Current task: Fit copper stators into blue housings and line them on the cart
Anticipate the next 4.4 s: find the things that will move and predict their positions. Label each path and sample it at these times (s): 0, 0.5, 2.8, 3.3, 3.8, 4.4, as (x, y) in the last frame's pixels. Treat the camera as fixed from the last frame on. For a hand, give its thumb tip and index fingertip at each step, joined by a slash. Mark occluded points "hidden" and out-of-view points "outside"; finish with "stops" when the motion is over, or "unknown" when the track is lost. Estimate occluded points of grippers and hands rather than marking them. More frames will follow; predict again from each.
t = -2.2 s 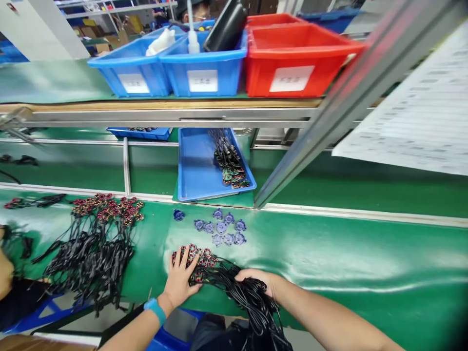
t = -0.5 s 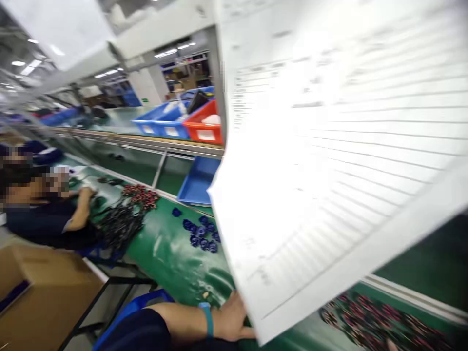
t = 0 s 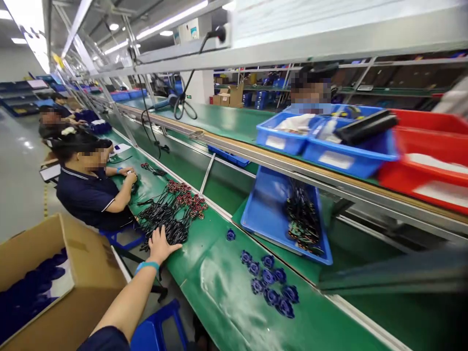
bundle of copper stators with black cables: (175, 214) (173, 217) (232, 300) outside hidden hidden
left hand: (181, 245)/(165, 227) (175, 234)/(166, 224) (201, 280)/(224, 271) outside outside outside

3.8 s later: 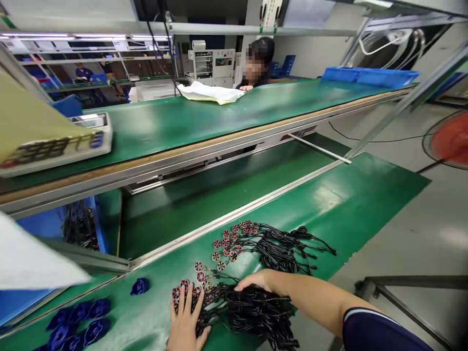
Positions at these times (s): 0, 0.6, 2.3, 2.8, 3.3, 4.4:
bundle of copper stators with black cables: (238, 304) (309, 230) hidden hidden hidden outside
left hand: (202, 324)/(204, 292) (250, 262)/(252, 237) outside outside outside outside
right hand: (239, 288)/(242, 290) (284, 249)/(288, 254) unknown

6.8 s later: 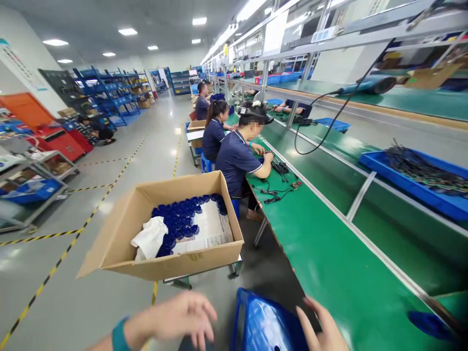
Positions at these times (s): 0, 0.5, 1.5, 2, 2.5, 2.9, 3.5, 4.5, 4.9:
handful of blue housings: hidden (191, 207) (200, 207) (201, 207) (222, 182) (333, 281) (360, 283) stops
handful of blue housings: hidden hidden (223, 212) (216, 208) (299, 240) (357, 310) (397, 319) stops
left hand: (210, 324)/(217, 320) (203, 215)/(201, 200) (204, 213)/(205, 207) (202, 208)/(200, 204) (228, 187)/(225, 179) (344, 299)/(353, 294) (363, 273)/(362, 250) (171, 240)/(166, 219) (180, 238)/(180, 222)
right hand: (298, 311)/(303, 300) (211, 215)/(215, 206) (219, 207)/(217, 207) (209, 202)/(209, 201) (307, 241)/(307, 239) (389, 325)/(382, 317) (389, 299)/(398, 301) (185, 241)/(181, 227) (186, 234)/(183, 227)

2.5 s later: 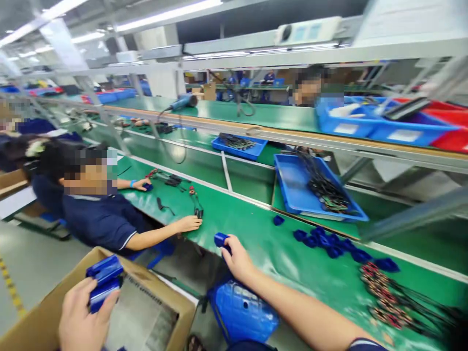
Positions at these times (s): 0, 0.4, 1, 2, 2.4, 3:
handful of blue housings: (105, 280) (252, 244) (259, 228) stops
handful of blue housings: (222, 241) (267, 243) (276, 228) stops
left hand: (113, 289)/(102, 278) (262, 254)/(262, 245) (258, 240)/(248, 223) outside outside outside
right hand: (225, 250)/(224, 248) (279, 243)/(275, 241) (272, 238)/(273, 231) outside outside outside

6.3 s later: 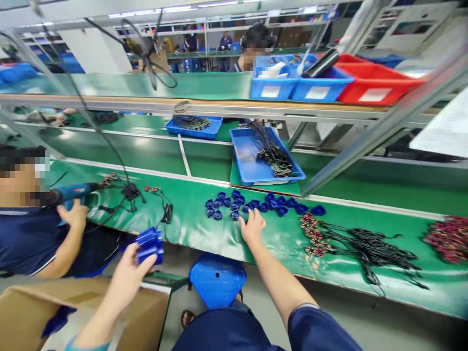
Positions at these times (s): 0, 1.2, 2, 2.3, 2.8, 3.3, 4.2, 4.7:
handful of blue housings: (56, 332) (56, 332) (56, 332) (56, 332) (61, 332) (59, 336) outside (173, 250)
right hand: (240, 218)/(248, 211) (204, 236)/(213, 212) (151, 337)/(153, 325) (150, 329)/(153, 321) (83, 325)/(72, 315) (67, 336)/(70, 323) outside (179, 258)/(176, 251)

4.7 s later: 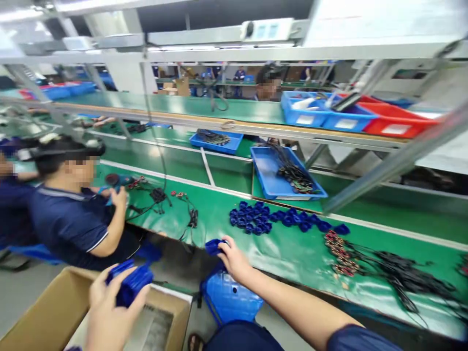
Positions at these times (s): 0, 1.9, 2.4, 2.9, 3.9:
crumpled white paper: hidden (125, 342) (131, 334) stops
right hand: (220, 256)/(216, 250) outside outside outside outside

